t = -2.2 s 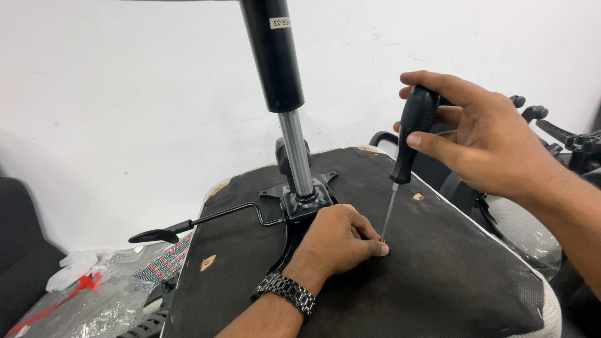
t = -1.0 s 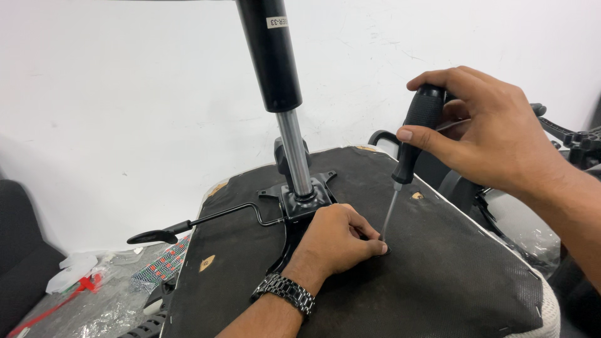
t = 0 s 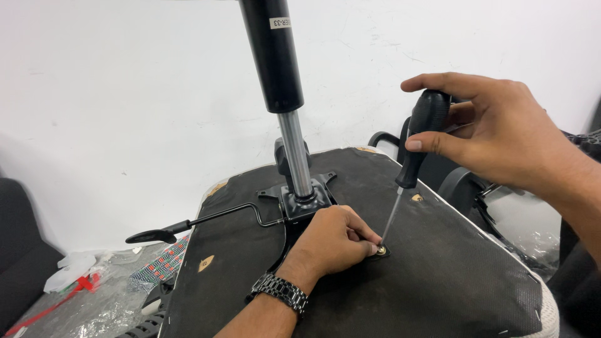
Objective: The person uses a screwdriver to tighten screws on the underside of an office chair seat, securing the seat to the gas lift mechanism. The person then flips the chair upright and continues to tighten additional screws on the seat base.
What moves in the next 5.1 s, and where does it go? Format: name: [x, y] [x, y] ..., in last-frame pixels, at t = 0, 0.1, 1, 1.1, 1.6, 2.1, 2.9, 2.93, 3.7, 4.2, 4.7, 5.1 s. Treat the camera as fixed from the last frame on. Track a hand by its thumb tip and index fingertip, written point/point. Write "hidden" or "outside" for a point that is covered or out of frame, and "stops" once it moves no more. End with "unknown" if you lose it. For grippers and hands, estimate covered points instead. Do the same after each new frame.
right hand: [411, 148]/[415, 96] [411, 144]/[420, 92] [416, 139]/[408, 82] [408, 136]/[412, 86] [416, 141]/[416, 87] [413, 138]/[416, 88] [421, 131]/[421, 84] [420, 130]/[422, 84] [415, 137]/[420, 91] [418, 139]/[424, 90] [415, 144]/[415, 88] [413, 146]/[421, 90]

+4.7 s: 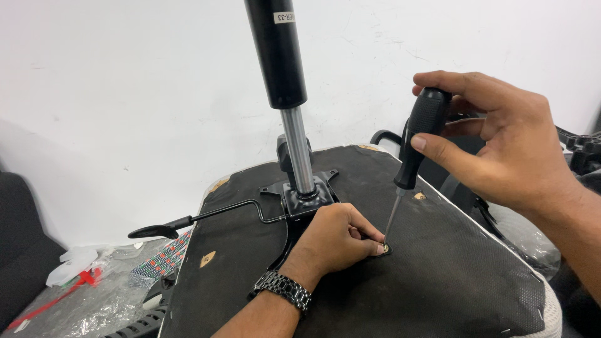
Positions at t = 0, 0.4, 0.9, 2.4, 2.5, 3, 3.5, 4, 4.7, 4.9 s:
right hand: [419, 141]/[419, 85] [416, 143]/[425, 87] [410, 142]/[422, 86] [428, 130]/[429, 86] [428, 130]/[425, 86] [430, 127]/[427, 86] [436, 122]/[433, 85] [431, 124]/[431, 84] [418, 131]/[423, 86] [425, 131]/[424, 92]

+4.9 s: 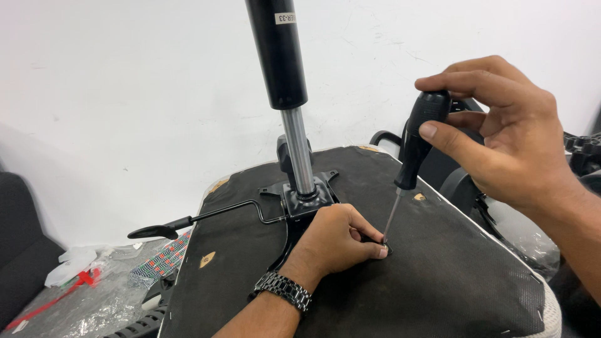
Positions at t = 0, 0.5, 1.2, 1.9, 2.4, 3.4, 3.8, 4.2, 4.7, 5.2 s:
left hand: [385, 256]/[381, 243] [386, 254]/[380, 242] [384, 255]/[382, 243] [385, 254]/[381, 242] [385, 255]/[381, 242] [386, 256]/[380, 243] [384, 254]/[381, 244] [384, 253]/[381, 243] [382, 250]/[380, 244] [378, 244]/[380, 242]
right hand: [425, 132]/[424, 93] [426, 129]/[424, 87] [423, 121]/[428, 87] [438, 123]/[428, 88] [432, 125]/[429, 89] [419, 124]/[421, 86] [430, 124]/[426, 85] [426, 127]/[421, 90] [412, 133]/[416, 92] [408, 136]/[422, 80]

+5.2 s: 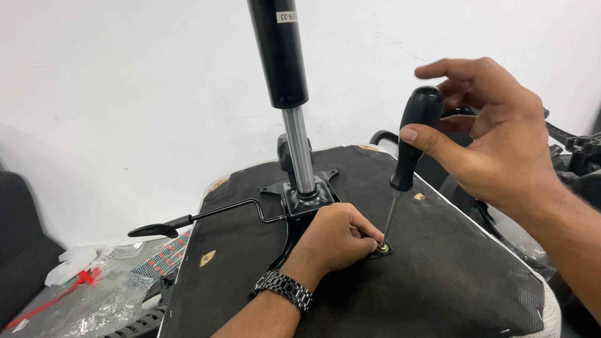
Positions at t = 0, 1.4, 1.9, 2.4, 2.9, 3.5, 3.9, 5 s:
black-handled screwdriver: [408, 162] [454, 219] [453, 221] [452, 221] [460, 224] [459, 232] [454, 206] [448, 164]
left hand: [378, 243]/[380, 241] [377, 253]/[377, 242] [375, 255]/[372, 243] [389, 249]/[380, 231] [374, 241]/[380, 229] [378, 248]/[379, 233] [378, 250]/[380, 232] [382, 253]/[382, 241]
right hand: [408, 135]/[422, 79] [413, 227]/[396, 196] [418, 232]/[403, 205] [416, 225]/[397, 201] [421, 233]/[406, 208] [416, 239]/[397, 221] [414, 206]/[400, 180] [533, 104]/[455, 165]

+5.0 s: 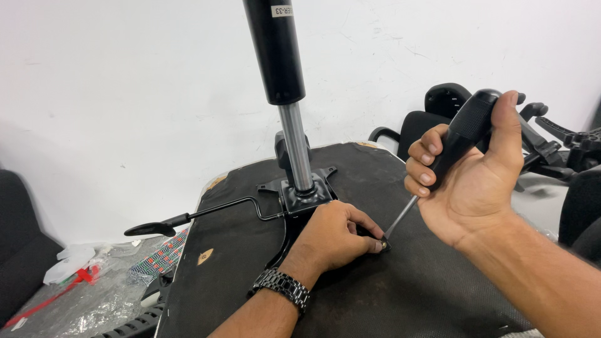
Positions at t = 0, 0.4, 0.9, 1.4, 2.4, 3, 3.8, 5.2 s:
black-handled screwdriver: [445, 162] [441, 162] [425, 160] [416, 153] [411, 158] [405, 157] [400, 160] [418, 160]
right hand: [531, 103]/[452, 163] [520, 97]/[445, 148] [483, 93]/[418, 137] [445, 97]/[423, 69] [415, 119]/[421, 88] [420, 120]/[413, 84] [415, 116]/[404, 86] [422, 139]/[418, 86]

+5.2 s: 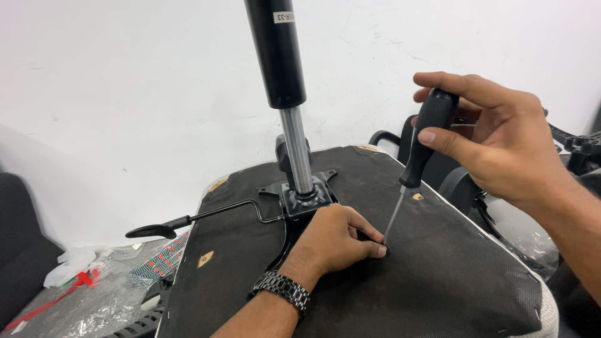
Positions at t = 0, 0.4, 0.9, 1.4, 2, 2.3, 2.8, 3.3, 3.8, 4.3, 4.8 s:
right hand: [422, 140]/[418, 88] [423, 132]/[421, 82] [434, 118]/[430, 74] [418, 124]/[423, 88] [428, 126]/[423, 84] [417, 125]/[422, 84] [426, 126]/[421, 85] [420, 126]/[415, 86] [410, 128]/[409, 92] [413, 148]/[408, 89] [417, 160]/[415, 85]

